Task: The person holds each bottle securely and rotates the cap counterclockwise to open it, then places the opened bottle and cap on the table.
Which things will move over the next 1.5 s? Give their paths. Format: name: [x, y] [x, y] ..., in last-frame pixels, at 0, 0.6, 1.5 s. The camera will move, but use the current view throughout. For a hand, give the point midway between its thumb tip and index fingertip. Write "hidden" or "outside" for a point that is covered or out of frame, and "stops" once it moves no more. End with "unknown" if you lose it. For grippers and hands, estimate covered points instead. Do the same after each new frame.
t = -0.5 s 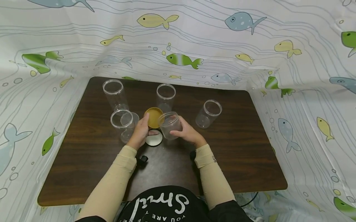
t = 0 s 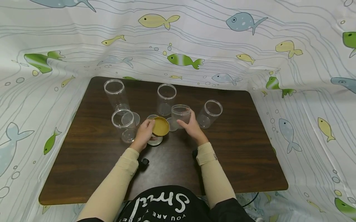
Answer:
short clear plastic jar: [180, 116] [184, 109] [184, 107]
gold jar lid: [160, 126] [166, 134] [171, 140]
left hand: [152, 122] [158, 131] [158, 129]
right hand: [179, 114] [184, 108] [184, 106]

